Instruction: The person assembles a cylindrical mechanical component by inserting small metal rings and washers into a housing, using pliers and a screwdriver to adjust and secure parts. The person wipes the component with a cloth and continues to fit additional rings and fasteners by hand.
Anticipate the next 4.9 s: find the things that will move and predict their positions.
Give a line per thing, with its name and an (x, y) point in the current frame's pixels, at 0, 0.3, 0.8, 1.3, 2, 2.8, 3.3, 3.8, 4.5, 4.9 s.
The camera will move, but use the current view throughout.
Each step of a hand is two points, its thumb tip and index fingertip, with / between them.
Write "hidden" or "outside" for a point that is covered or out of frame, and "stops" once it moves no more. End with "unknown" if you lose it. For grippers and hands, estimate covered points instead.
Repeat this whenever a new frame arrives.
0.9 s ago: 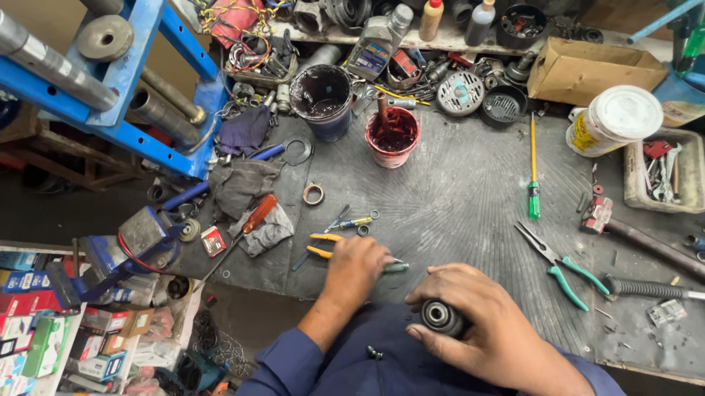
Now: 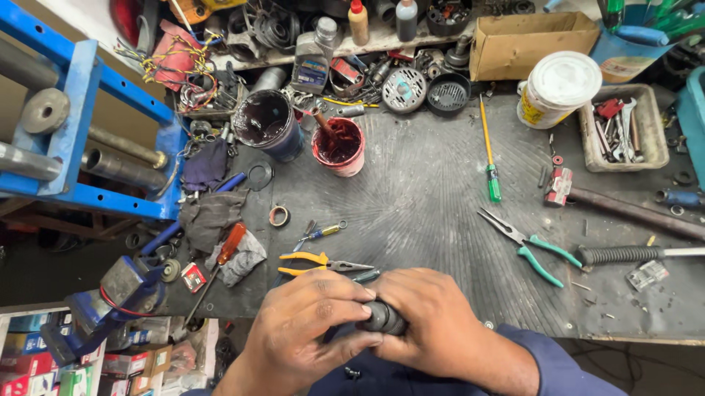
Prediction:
black and teal rotary hammer drill: (386, 318) (389, 326) (393, 327) (495, 326) (392, 324) (385, 336) (386, 325) (377, 327) (367, 358) (383, 337)
black rubber chuck cap: (373, 316) hidden hidden hidden (377, 319) (369, 332) (373, 318) (363, 327) (352, 360) (360, 329)
left hand: (379, 343)/(359, 306) (395, 303)/(411, 244) (419, 258)/(458, 225) (490, 353)/(482, 226) (367, 339)/(388, 301) (357, 349)/(358, 315) (370, 334)/(362, 302) (350, 345)/(352, 273) (347, 392)/(338, 364) (360, 372)/(360, 319)
right hand: (368, 342)/(378, 304) (376, 344)/(381, 306) (374, 349)/(372, 312) (406, 343)/(391, 253) (370, 337)/(375, 298) (370, 357)/(379, 317) (368, 348)/(377, 306) (361, 346)/(356, 304) (345, 380)/(354, 327) (369, 361)/(376, 304)

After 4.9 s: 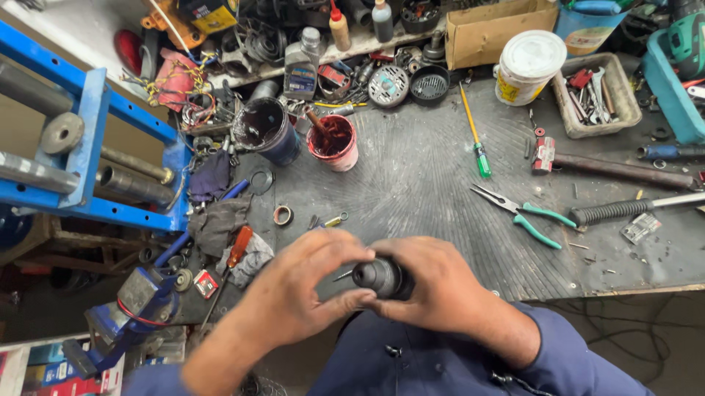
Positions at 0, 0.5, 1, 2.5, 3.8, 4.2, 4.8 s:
black and teal rotary hammer drill: (388, 279) (418, 274) (430, 271) (421, 278) (402, 240) (385, 257) (386, 260)
yellow-handled needle-nose pliers: (320, 250) (320, 250) (320, 250) (320, 250) (320, 252) (185, 277) (230, 245)
black rubber chuck cap: (366, 275) (369, 259) (374, 256) (361, 261) (385, 235) (366, 253) (366, 260)
left hand: (368, 306)/(363, 256) (406, 271)/(405, 244) (409, 260)/(405, 249) (390, 267)/(387, 258) (316, 266)/(308, 241) (274, 254)/(262, 232) (303, 238)/(297, 240)
right hand: (377, 304)/(377, 249) (460, 264)/(435, 238) (466, 309)/(434, 254) (460, 310)/(430, 253) (379, 262)/(372, 237) (369, 283)/(360, 246) (371, 290)/(360, 247)

